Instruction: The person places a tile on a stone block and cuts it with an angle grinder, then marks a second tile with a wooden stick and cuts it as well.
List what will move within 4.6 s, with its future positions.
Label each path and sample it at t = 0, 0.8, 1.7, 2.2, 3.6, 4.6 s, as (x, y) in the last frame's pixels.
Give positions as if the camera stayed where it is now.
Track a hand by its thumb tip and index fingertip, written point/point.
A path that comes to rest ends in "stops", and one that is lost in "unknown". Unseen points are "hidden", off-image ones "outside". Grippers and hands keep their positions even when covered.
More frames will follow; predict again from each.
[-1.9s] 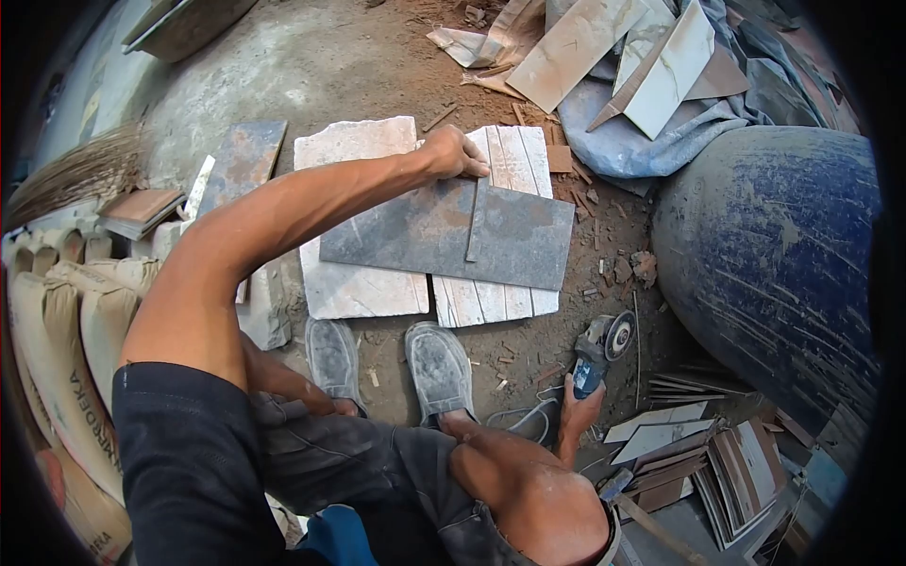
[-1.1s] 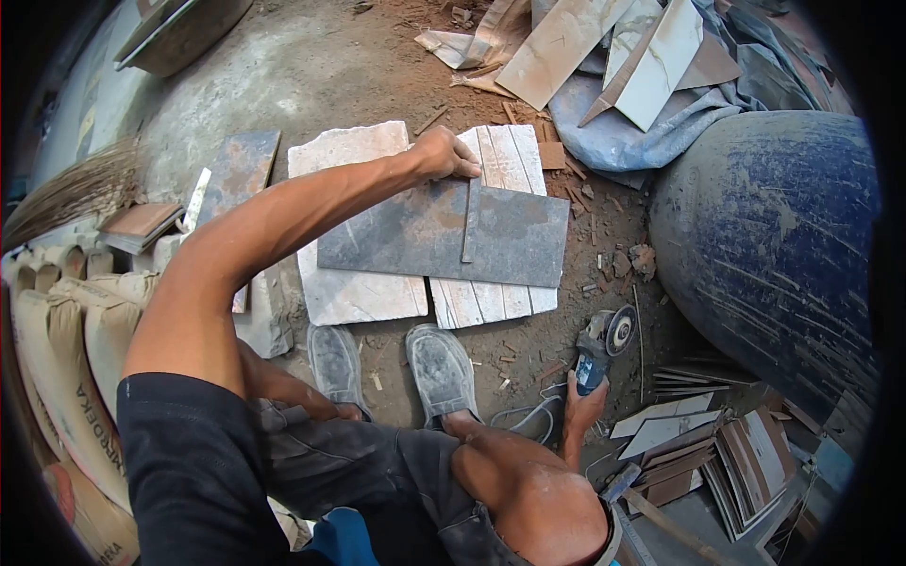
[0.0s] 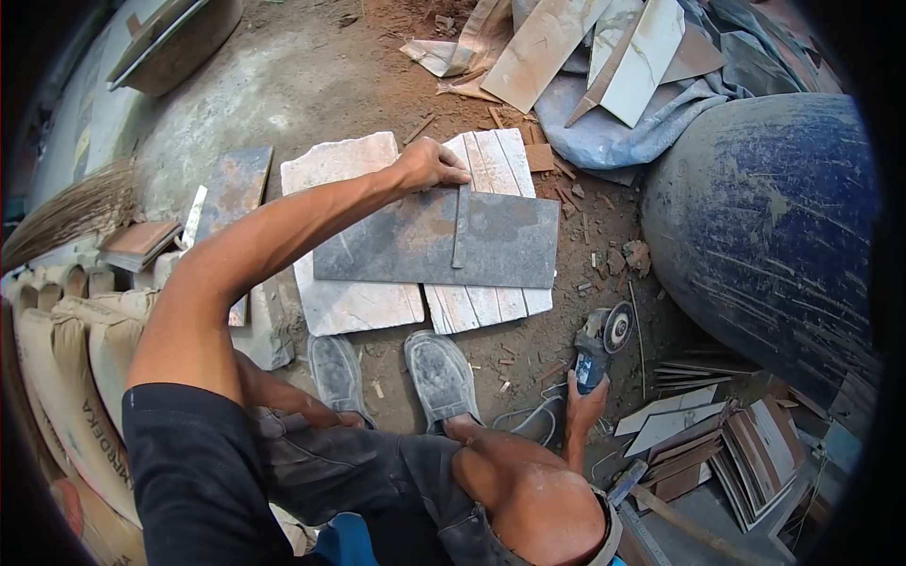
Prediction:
blue angle grinder: hidden (593, 358) (609, 362) (611, 342) stops
dark grey rectangular tile: (437, 236) (437, 236) (445, 237) (466, 239) stops
narrow grey tile strip: (462, 224) (497, 225) stops
left hand: (467, 182)/(460, 177) (486, 337)/(483, 312) (332, 231)/(326, 243) (433, 299)/(425, 260) (590, 402)/(591, 392) (584, 415)/(579, 399)

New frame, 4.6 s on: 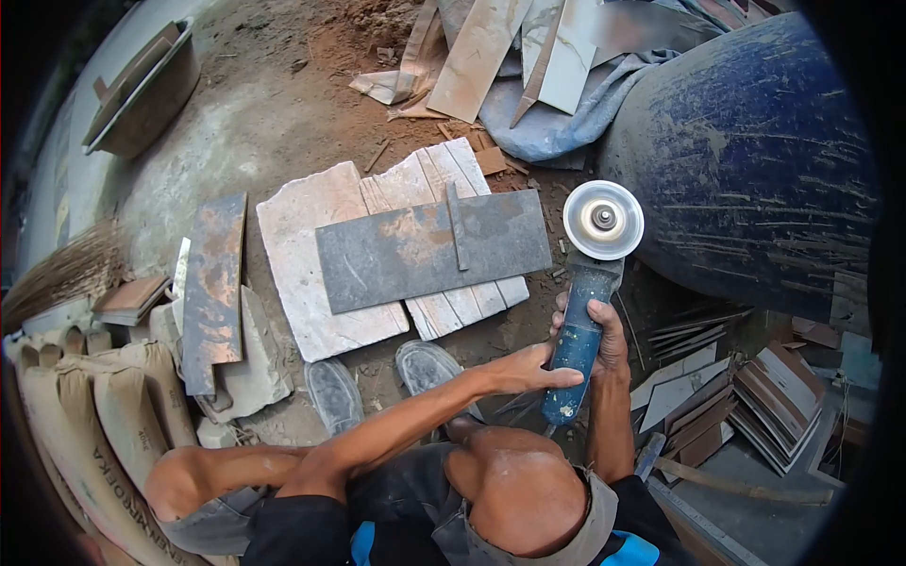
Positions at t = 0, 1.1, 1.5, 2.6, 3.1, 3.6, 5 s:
blue angle grinder: (586, 301) (554, 297) (551, 295) (527, 286) (525, 286) (524, 282) (557, 266)
left hand: (575, 382)/(570, 372) (459, 270)/(452, 197) (460, 274)/(450, 198) (458, 276)/(441, 178) (457, 275)/(440, 179) (455, 275)/(440, 179) (455, 273)/(457, 178)
right hand: (600, 299)/(573, 291) (542, 301)/(550, 285) (535, 301)/(545, 280) (512, 296)/(528, 267) (509, 297)/(527, 270) (507, 294)/(525, 268) (538, 273)/(550, 255)

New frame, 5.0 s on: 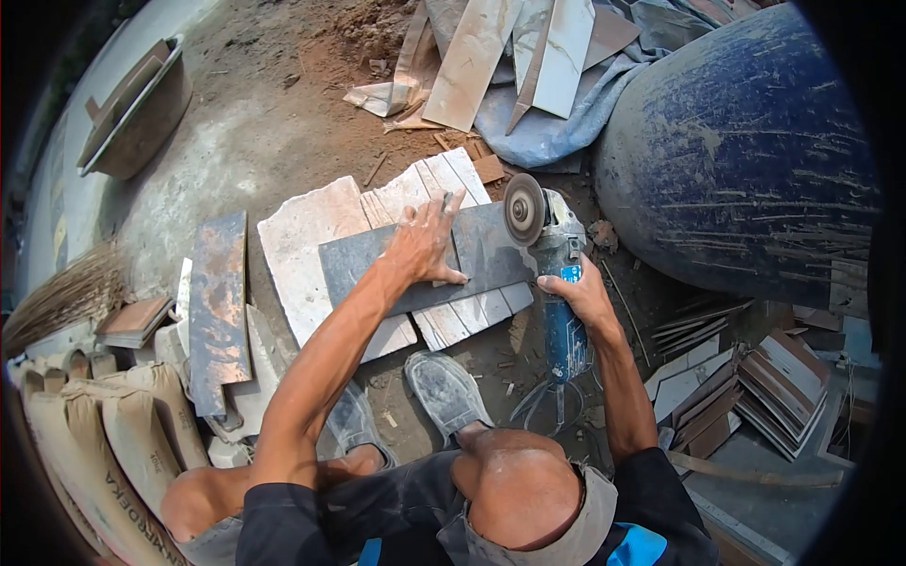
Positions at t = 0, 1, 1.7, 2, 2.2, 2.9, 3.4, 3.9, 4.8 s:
blue angle grinder: (561, 272) (540, 300) (522, 303) (511, 303) (501, 302) (480, 310) (479, 311) (476, 307) (462, 273)
narrow grey tile strip: (450, 238) (401, 255) stops
left hand: (460, 282)/(458, 189) (406, 298)/(401, 215) (408, 300)/(397, 215) (408, 300)/(396, 214) (409, 299)/(394, 213) (407, 298)/(388, 210) (407, 299)/(387, 209) (407, 300)/(382, 206) (409, 299)/(381, 206)
right hand: (543, 279)/(553, 261) (526, 308)/(535, 287) (507, 312)/(519, 286) (494, 315)/(510, 287) (483, 316)/(502, 286) (462, 324)/(484, 290) (461, 325)/(481, 291) (456, 321)/(477, 288) (441, 278)/(458, 254)

